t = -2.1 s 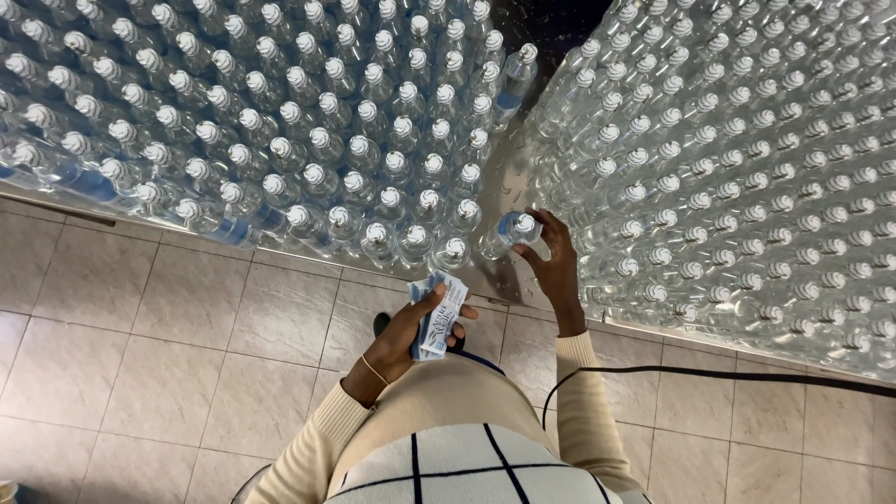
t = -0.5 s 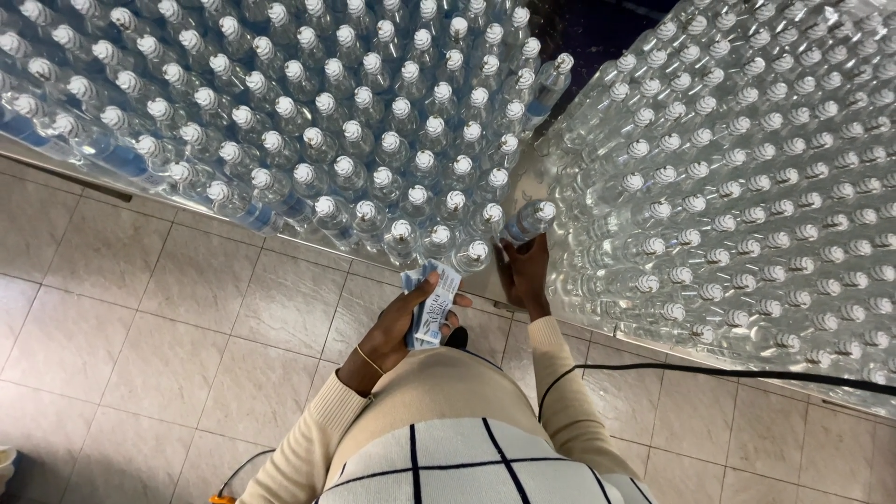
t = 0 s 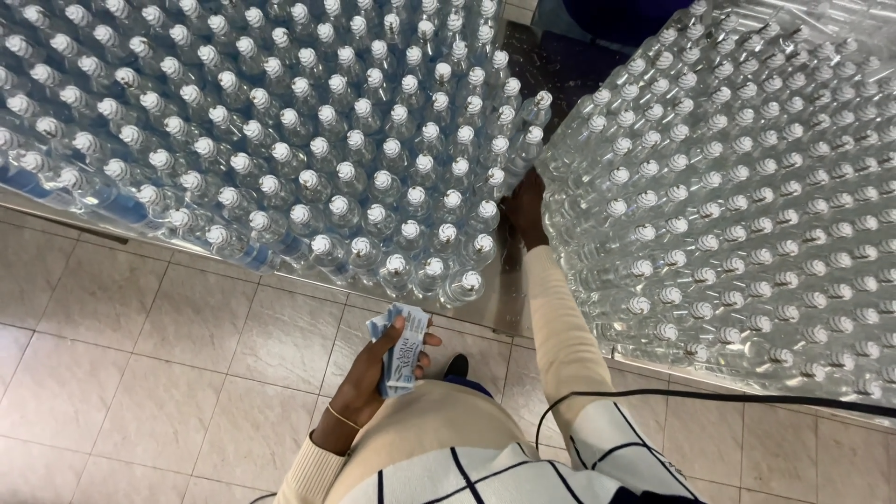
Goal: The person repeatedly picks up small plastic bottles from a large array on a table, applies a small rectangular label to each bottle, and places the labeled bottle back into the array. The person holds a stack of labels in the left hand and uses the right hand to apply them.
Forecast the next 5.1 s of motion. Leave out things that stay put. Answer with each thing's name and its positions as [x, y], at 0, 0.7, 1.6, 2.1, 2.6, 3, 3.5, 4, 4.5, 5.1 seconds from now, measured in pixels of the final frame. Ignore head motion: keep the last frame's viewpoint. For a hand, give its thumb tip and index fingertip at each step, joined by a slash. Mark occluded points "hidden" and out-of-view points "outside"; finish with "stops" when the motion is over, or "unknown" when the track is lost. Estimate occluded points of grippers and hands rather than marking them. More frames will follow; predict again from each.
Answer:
stack of blue and white labels: [402, 346] [462, 360] [443, 365] [439, 363] [437, 366] [441, 369] [440, 370] [437, 367] [434, 366] [427, 367]
clear bottle with white cap: hidden hidden hidden [575, 228] [519, 300] [526, 297] [527, 292] [527, 285] [523, 286] [523, 244]
blue and white label sleeve: hidden [474, 350] [562, 223] [560, 191] [527, 239] [544, 268] [540, 286] [532, 277] [517, 289] [515, 251]
left hand: [398, 319]/[424, 324] [477, 332]/[498, 350] [446, 338]/[474, 346] [440, 337]/[471, 341] [441, 338]/[469, 344] [444, 340]/[473, 346] [444, 342]/[471, 350] [441, 339]/[468, 348] [437, 337]/[464, 346] [429, 338]/[456, 345]
right hand: [503, 193]/[518, 161] [487, 348]/[493, 318] [586, 215]/[587, 212] [585, 196]/[586, 188] [550, 250]/[555, 242] [568, 275]/[575, 264] [562, 295]/[568, 282] [524, 287]/[565, 253] [504, 306]/[537, 276] [495, 265]/[526, 238]

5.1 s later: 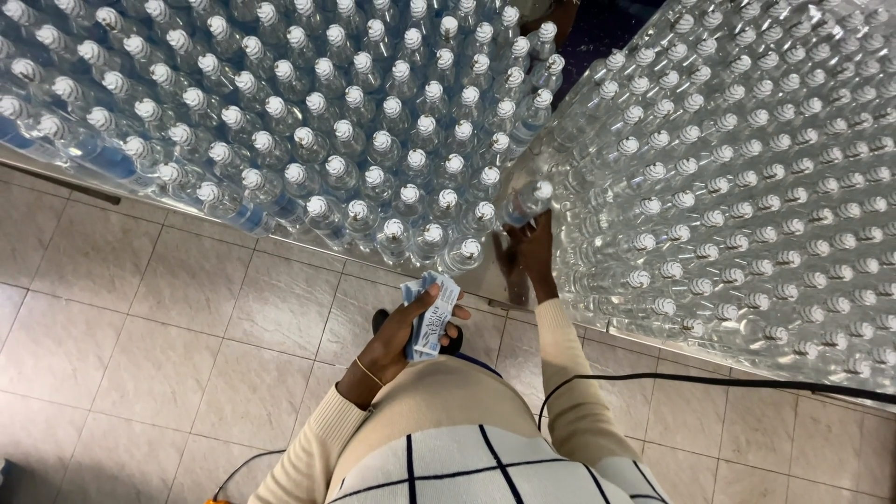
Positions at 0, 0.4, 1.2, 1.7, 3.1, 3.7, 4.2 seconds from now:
stack of blue and white labels: [433, 316] [414, 317] [448, 317] [445, 318] [444, 321] [436, 317] [429, 315]
clear bottle with white cap: [529, 203] [526, 144] stops
clear bottle with white cap: hidden hidden [539, 212] [519, 220] [519, 220] [518, 225] [522, 217]
blue and white label sleeve: [521, 210] [518, 158] stops
left hand: [436, 287]/[461, 297] [416, 288]/[444, 294] [452, 289]/[479, 298] [450, 290]/[477, 299] [448, 294]/[477, 305] [439, 290]/[468, 303] [431, 288]/[461, 297]
right hand: [501, 224]/[532, 198] [522, 183]/[548, 150] [544, 202]/[555, 196] [538, 236]/[553, 201] [552, 212]/[554, 194] [514, 239]/[559, 202] [497, 236]/[539, 202]

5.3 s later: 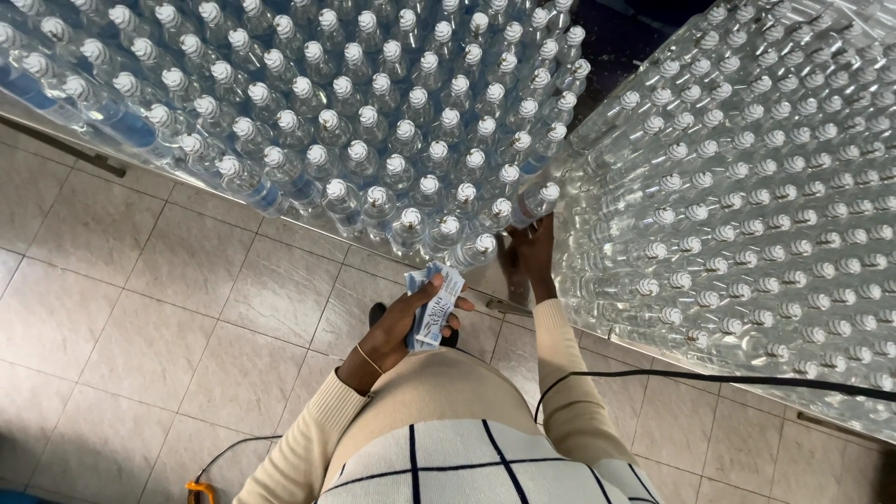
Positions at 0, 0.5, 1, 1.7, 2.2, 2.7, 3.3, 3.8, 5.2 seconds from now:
stack of blue and white labels: [435, 305] [436, 304] [431, 306] [456, 312] [470, 299] [473, 321] [461, 309] [455, 308] [445, 310]
clear bottle with white cap: [535, 203] [536, 174] stops
clear bottle with white cap: hidden hidden [607, 137] [545, 234] [545, 228] [545, 228] [545, 228] [541, 228] [522, 209]
blue and white label sleeve: hidden hidden hidden hidden hidden [482, 321] [558, 215] [551, 219] [514, 218]
left hand: [438, 277]/[466, 290] [441, 275]/[468, 286] [433, 277]/[461, 286] [465, 282]/[490, 299] [478, 270]/[505, 288] [489, 293]/[508, 318] [469, 281]/[496, 299] [463, 279]/[489, 297] [450, 279]/[477, 295]
right hand: [503, 226]/[537, 198] [551, 198]/[579, 173] [607, 122]/[628, 117] [565, 219]/[574, 213] [570, 258]/[575, 245] [504, 307]/[509, 275] [576, 219]/[582, 204] [542, 237]/[572, 213] [504, 239]/[540, 209]

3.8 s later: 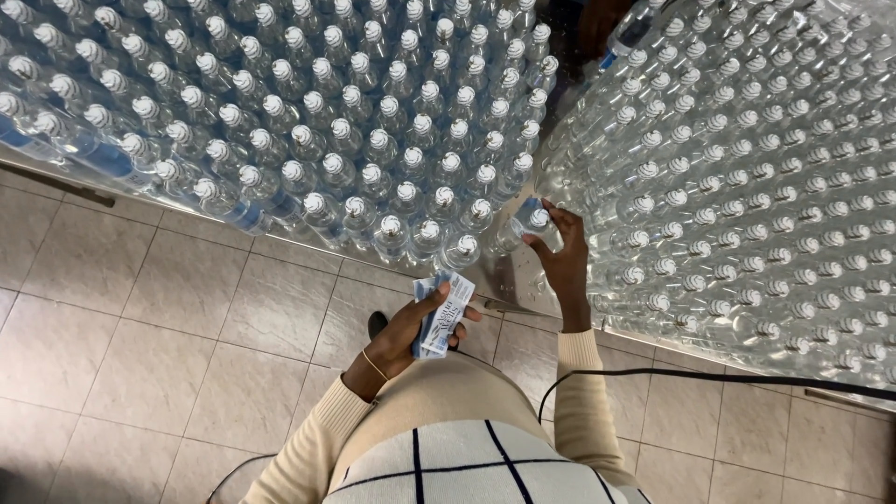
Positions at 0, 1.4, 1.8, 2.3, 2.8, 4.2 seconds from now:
stack of blue and white labels: [441, 314] [431, 316] [448, 320] [459, 326] [464, 329] [445, 344]
clear bottle with white cap: [521, 227] [504, 209] [484, 219] stops
clear bottle with white cap: hidden hidden [610, 287] [537, 271] [510, 258] [508, 268]
blue and white label sleeve: [531, 217] [498, 219] hidden hidden hidden hidden
blue and white label sleeve: hidden hidden hidden hidden [472, 331] [519, 253]
left hand: [445, 284]/[474, 300] [433, 285]/[463, 298] [456, 292]/[482, 310] [466, 298]/[491, 315] [477, 301]/[501, 323] [446, 315]/[475, 325]
right hand: [523, 236]/[551, 209] [489, 240]/[523, 208] [623, 267]/[656, 268] [549, 254]/[562, 257] [496, 307]/[502, 272] [532, 271]/[533, 252]

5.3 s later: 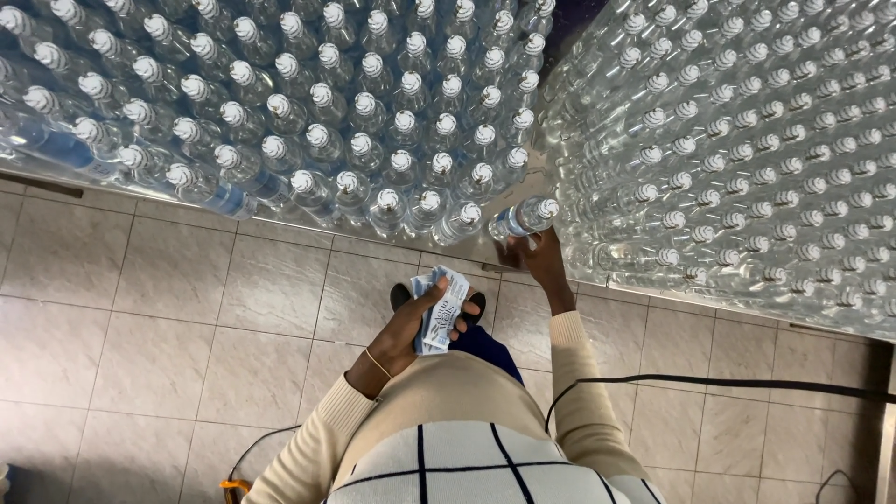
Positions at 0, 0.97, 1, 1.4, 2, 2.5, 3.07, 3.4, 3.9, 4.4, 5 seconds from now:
stack of blue and white labels: [440, 309] [477, 309] [478, 311] [510, 305] [521, 317] [494, 304] [494, 301] [491, 303] [477, 309] [468, 310] [445, 320]
clear bottle with white cap: [524, 218] [529, 237] stops
clear bottle with white cap: hidden [608, 213] [605, 212] [546, 231] [537, 242] [537, 242] [546, 237] [545, 239] [537, 242] [543, 245] [501, 264]
blue and white label sleeve: hidden hidden hidden hidden [531, 313] [558, 246] [542, 228] [538, 230] [521, 236] [517, 239] [474, 259]
left hand: [448, 274]/[475, 298] [479, 282]/[504, 288] [482, 284]/[506, 291] [519, 276]/[540, 292] [535, 285]/[552, 309] [500, 271]/[527, 289] [499, 272]/[523, 286] [494, 273]/[520, 284] [477, 281]/[502, 286] [466, 283]/[492, 287] [442, 292]/[468, 293]
right hand: [509, 239]/[533, 209] [608, 201]/[632, 193] [604, 201]/[627, 195] [548, 223]/[564, 216] [550, 290]/[553, 261] [581, 234]/[579, 218] [540, 252]/[555, 210] [531, 251]/[561, 206] [517, 254]/[534, 228] [517, 255]/[531, 238] [478, 270]/[493, 247]

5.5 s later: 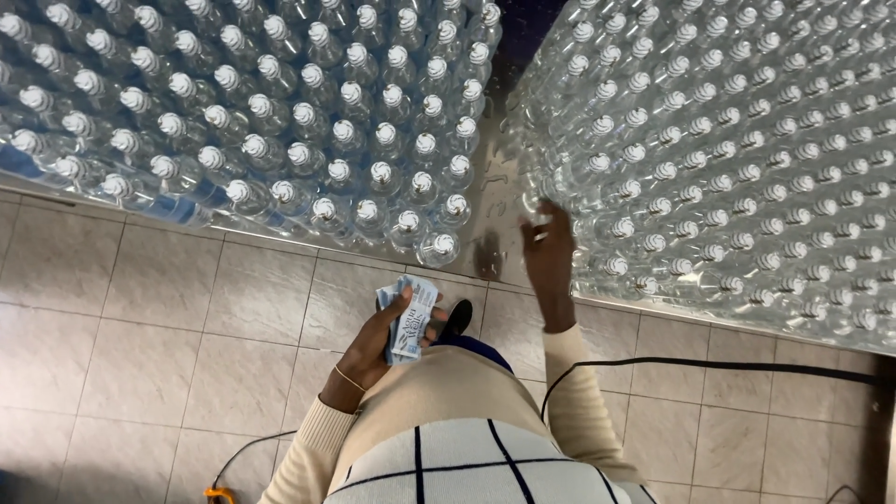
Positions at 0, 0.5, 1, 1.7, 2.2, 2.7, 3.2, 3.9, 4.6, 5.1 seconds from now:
stack of blue and white labels: [409, 318] [446, 305] [467, 299] [452, 306] [442, 298] [440, 298] [430, 301] [418, 300] [359, 309] [372, 286]
clear bottle with white cap: hidden [559, 193] [493, 237] [482, 241] [482, 241] [489, 234] [493, 236] [493, 207] [513, 41] outside
blue and white label sleeve: hidden hidden hidden [476, 280] [494, 227] [497, 228] [487, 238] [485, 215] [504, 59] hidden
left hand: [410, 287]/[442, 300] [450, 277]/[481, 290] [474, 267]/[503, 289] [457, 268]/[491, 287] [442, 265]/[478, 281] [440, 266]/[474, 280] [426, 270]/[461, 279] [412, 271]/[448, 275] [340, 280]/[379, 277] [354, 257]/[393, 257]
right hand: [523, 218]/[541, 200] [554, 178]/[576, 176] [505, 234]/[519, 218] [500, 262]/[507, 246] [508, 239]/[508, 222] [490, 251]/[523, 200] [484, 254]/[506, 220] [473, 230]/[494, 199] [489, 72]/[521, 45] [531, 67]/[544, 38]

